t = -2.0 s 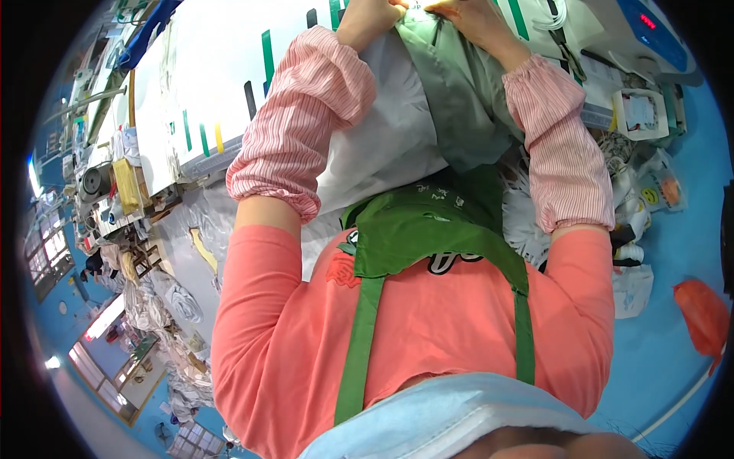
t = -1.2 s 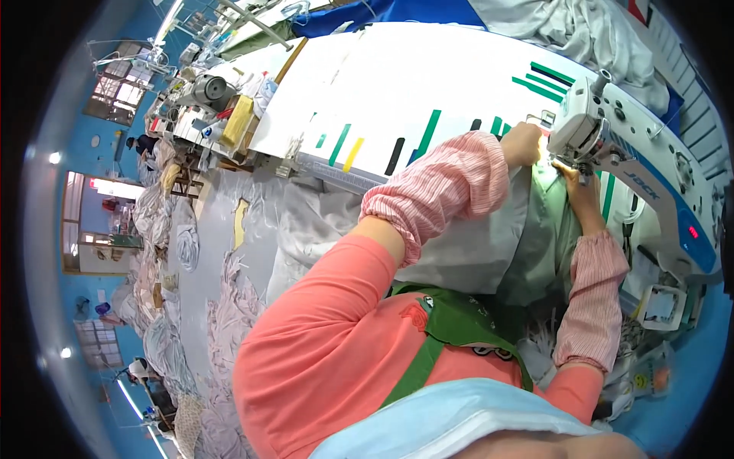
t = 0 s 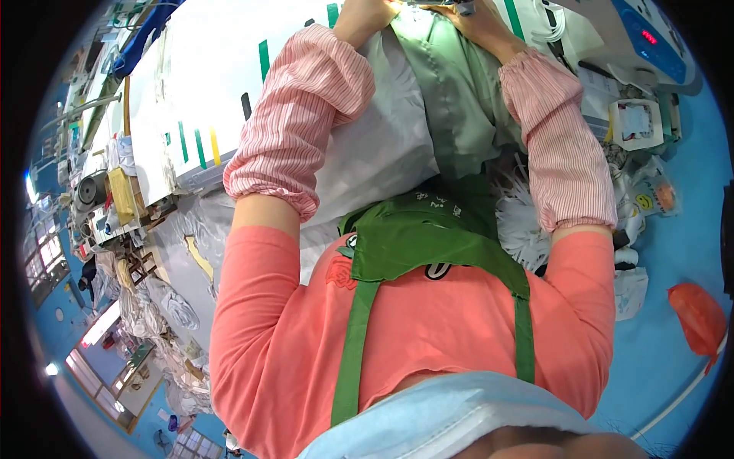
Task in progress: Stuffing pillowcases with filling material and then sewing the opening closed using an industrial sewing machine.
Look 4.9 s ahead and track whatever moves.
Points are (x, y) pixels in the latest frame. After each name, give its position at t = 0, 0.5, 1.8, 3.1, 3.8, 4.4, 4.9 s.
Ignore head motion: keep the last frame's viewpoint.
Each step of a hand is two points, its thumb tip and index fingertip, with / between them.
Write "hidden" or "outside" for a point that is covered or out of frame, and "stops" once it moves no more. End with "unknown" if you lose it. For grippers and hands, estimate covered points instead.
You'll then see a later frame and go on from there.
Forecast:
green and white fabric pillowcase: (413, 115) (417, 117) (387, 172) (429, 199) (433, 195) (417, 168) (411, 125)
left hand: (390, 2)/(386, 5) (400, 14)/(396, 16) (418, 94)/(418, 89) (420, 184)/(417, 179) (417, 180)/(421, 175) (411, 131)/(408, 127) (405, 24)/(389, 24)
right hand: (442, 10)/outside (437, 25)/(435, 16) (458, 100)/(459, 84) (462, 192)/(460, 178) (472, 186)/(476, 179) (475, 137)/(477, 128) (448, 26)/(458, 25)

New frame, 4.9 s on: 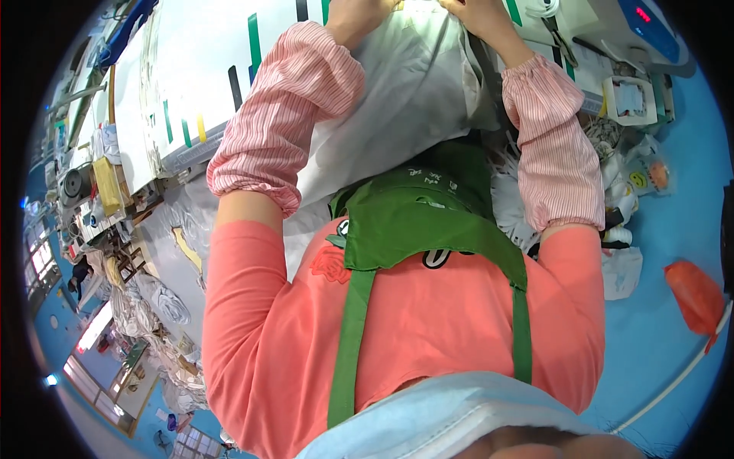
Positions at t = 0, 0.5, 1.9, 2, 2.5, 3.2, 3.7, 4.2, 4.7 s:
green and white fabric pillowcase: (401, 98) (404, 89) (402, 91) (402, 92) (404, 90) (402, 87) (413, 81) (411, 85) (409, 86)
right hand: (440, 1)/(450, 0) outside outside outside outside outside outside outside outside

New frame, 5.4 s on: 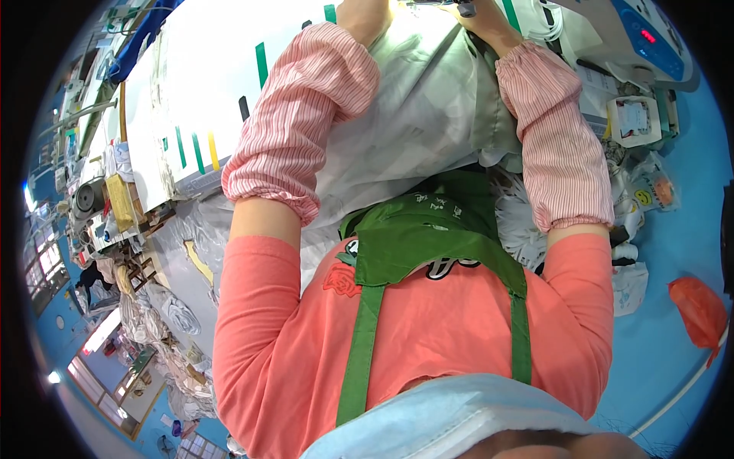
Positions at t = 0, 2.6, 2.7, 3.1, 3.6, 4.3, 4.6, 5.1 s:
green and white fabric pillowcase: (415, 112) (327, 50) (334, 42) (331, 9) (252, 39) (310, 88) (241, 90) (368, 81)
left hand: (377, 3)/(376, 6) (83, 113)/(76, 98) (236, 80)/(217, 53) outside (176, 12)/(175, 15) (249, 132)/(264, 96) (378, 18)/(374, 14) outside
right hand: (452, 13)/(462, 10) (502, 157)/(452, 142) (481, 132)/(437, 120) (500, 138)/(459, 127) (376, 83)/(365, 71) (420, 157)/(415, 147) (421, 157)/(412, 150) (410, 168)/(396, 160)

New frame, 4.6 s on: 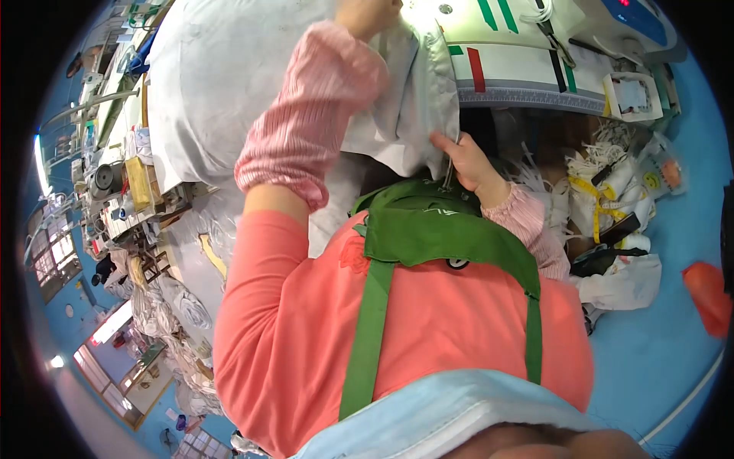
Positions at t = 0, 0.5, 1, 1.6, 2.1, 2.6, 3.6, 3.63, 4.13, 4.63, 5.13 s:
green and white fabric pillowcase: (264, 69) (381, 65) (293, 49) (280, 50) (285, 54) (283, 45) (277, 58) (278, 59) (288, 79) (274, 61) (291, 85)
left hand: (389, 9)/(386, 6) outside (429, 52)/(431, 39) (399, 35)/(399, 14) (421, 44)/(424, 23) (410, 30)/(416, 20) (413, 49)/(423, 34) (412, 54)/(424, 38) (434, 105)/(442, 82) (416, 64)/(429, 43) (441, 98)/(442, 78)
right hand: (430, 135)/(422, 130) (420, 146)/(408, 140) (423, 144)/(414, 136) (429, 145)/(418, 140) (425, 146)/(416, 141) (427, 134)/(417, 124) (436, 122)/(425, 136) (437, 123)/(425, 137) (441, 127)/(431, 143) (438, 102)/(425, 119) (464, 94)/(463, 86)

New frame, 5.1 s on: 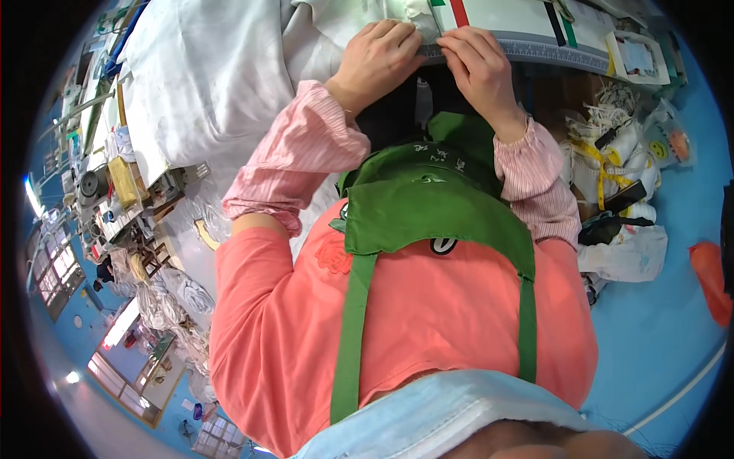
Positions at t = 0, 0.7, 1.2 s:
left hand: (421, 56)/(420, 35) (402, 33)/(401, 32) (412, 44)/(413, 39)
right hand: (446, 50)/(444, 41) (429, 58)/(424, 39) (425, 61)/(423, 47)

